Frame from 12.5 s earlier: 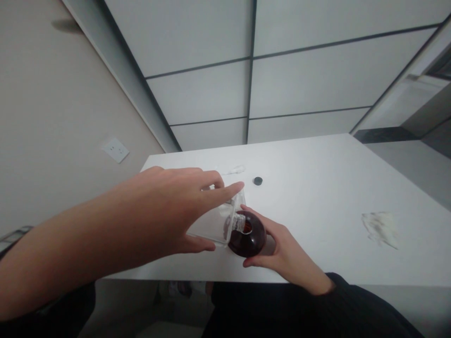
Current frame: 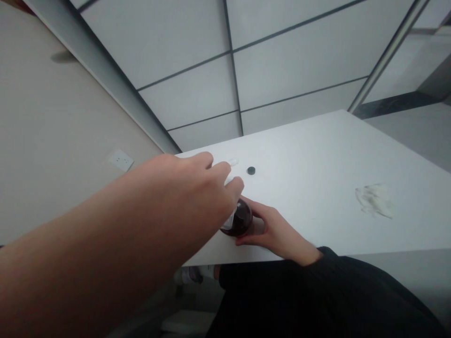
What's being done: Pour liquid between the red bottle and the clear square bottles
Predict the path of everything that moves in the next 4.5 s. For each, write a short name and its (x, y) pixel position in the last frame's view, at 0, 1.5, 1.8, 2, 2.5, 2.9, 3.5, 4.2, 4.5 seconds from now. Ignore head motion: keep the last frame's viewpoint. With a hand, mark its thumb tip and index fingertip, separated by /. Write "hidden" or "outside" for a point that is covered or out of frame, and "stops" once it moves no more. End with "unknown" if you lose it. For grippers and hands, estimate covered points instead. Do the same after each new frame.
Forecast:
dark red round bottle: (242, 219) (249, 224) (250, 224) (251, 225) (236, 218) stops
clear square bottle: hidden hidden hidden hidden (215, 207) (201, 204) (197, 200) (191, 202) (192, 200)
right hand: (232, 244)/(229, 194) (231, 244)/(227, 203) (231, 243)/(227, 201) (231, 243)/(227, 200) (231, 244)/(227, 193) stops

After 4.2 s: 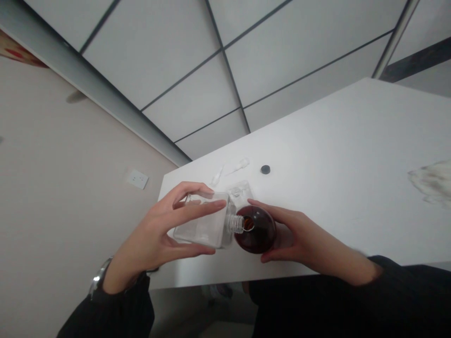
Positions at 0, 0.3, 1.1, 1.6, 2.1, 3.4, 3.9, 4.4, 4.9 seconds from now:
dark red round bottle: (258, 231) (258, 230) (261, 229) (262, 229) (265, 230) (258, 228) (260, 229) (265, 231) (284, 220)
clear square bottle: (203, 222) (204, 220) (219, 222) (229, 223) (233, 223) (218, 218) (204, 215) (199, 200) (203, 201)
left hand: (213, 244)/(225, 204) (216, 246)/(219, 206) (230, 247)/(240, 207) (239, 244)/(255, 211) (234, 248)/(253, 212) (226, 242)/(242, 203) (217, 237)/(226, 201) (200, 216)/(191, 177) (208, 212)/(200, 191)
right hand: (257, 260)/(245, 202) (256, 258)/(245, 200) (257, 259)/(244, 201) (258, 260)/(244, 202) (258, 259)/(244, 200) (256, 259)/(245, 201) (257, 260)/(242, 210) (260, 260)/(250, 211) (273, 245)/(269, 204)

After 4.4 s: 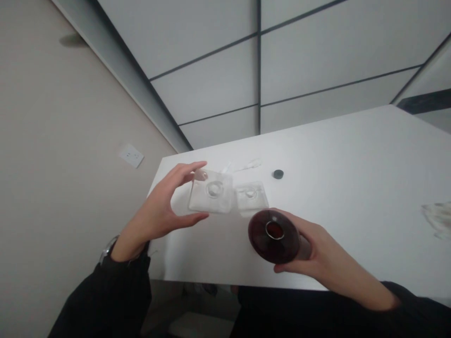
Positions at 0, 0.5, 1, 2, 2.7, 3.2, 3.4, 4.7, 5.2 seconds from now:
dark red round bottle: (276, 238) (295, 229) (312, 225) (302, 215) (300, 217) (276, 233) stops
clear square bottle: (211, 192) (205, 193) (200, 191) hidden hidden hidden hidden hidden hidden
clear square bottle with label: (251, 198) (251, 198) (251, 198) (251, 198) (240, 206) (227, 227) (229, 227) (228, 223) (229, 223)
left hand: (210, 210)/(207, 165) (210, 206)/(204, 182) (205, 202)/(199, 179) (253, 221)/(248, 178) (248, 226)/(255, 180) (230, 248)/(231, 208) (229, 247)/(228, 209) (241, 248)/(244, 220) (240, 249)/(252, 226)
right hand: (267, 268)/(260, 214) (280, 253)/(278, 210) (299, 243)/(294, 208) (291, 237)/(288, 197) (292, 242)/(287, 196) (271, 263)/(264, 205) (268, 265)/(263, 209) (268, 264)/(260, 207) (268, 265)/(258, 207)

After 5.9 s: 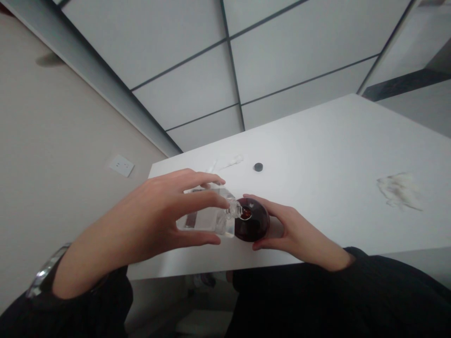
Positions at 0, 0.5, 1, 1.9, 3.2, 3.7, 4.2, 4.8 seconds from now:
left hand: (216, 230)/(228, 212) (216, 229)/(228, 210) (215, 230)/(227, 211) (217, 231)/(228, 211) (221, 229)/(231, 212) (224, 227)/(231, 212) (226, 228)/(233, 212) (231, 231)/(233, 210)

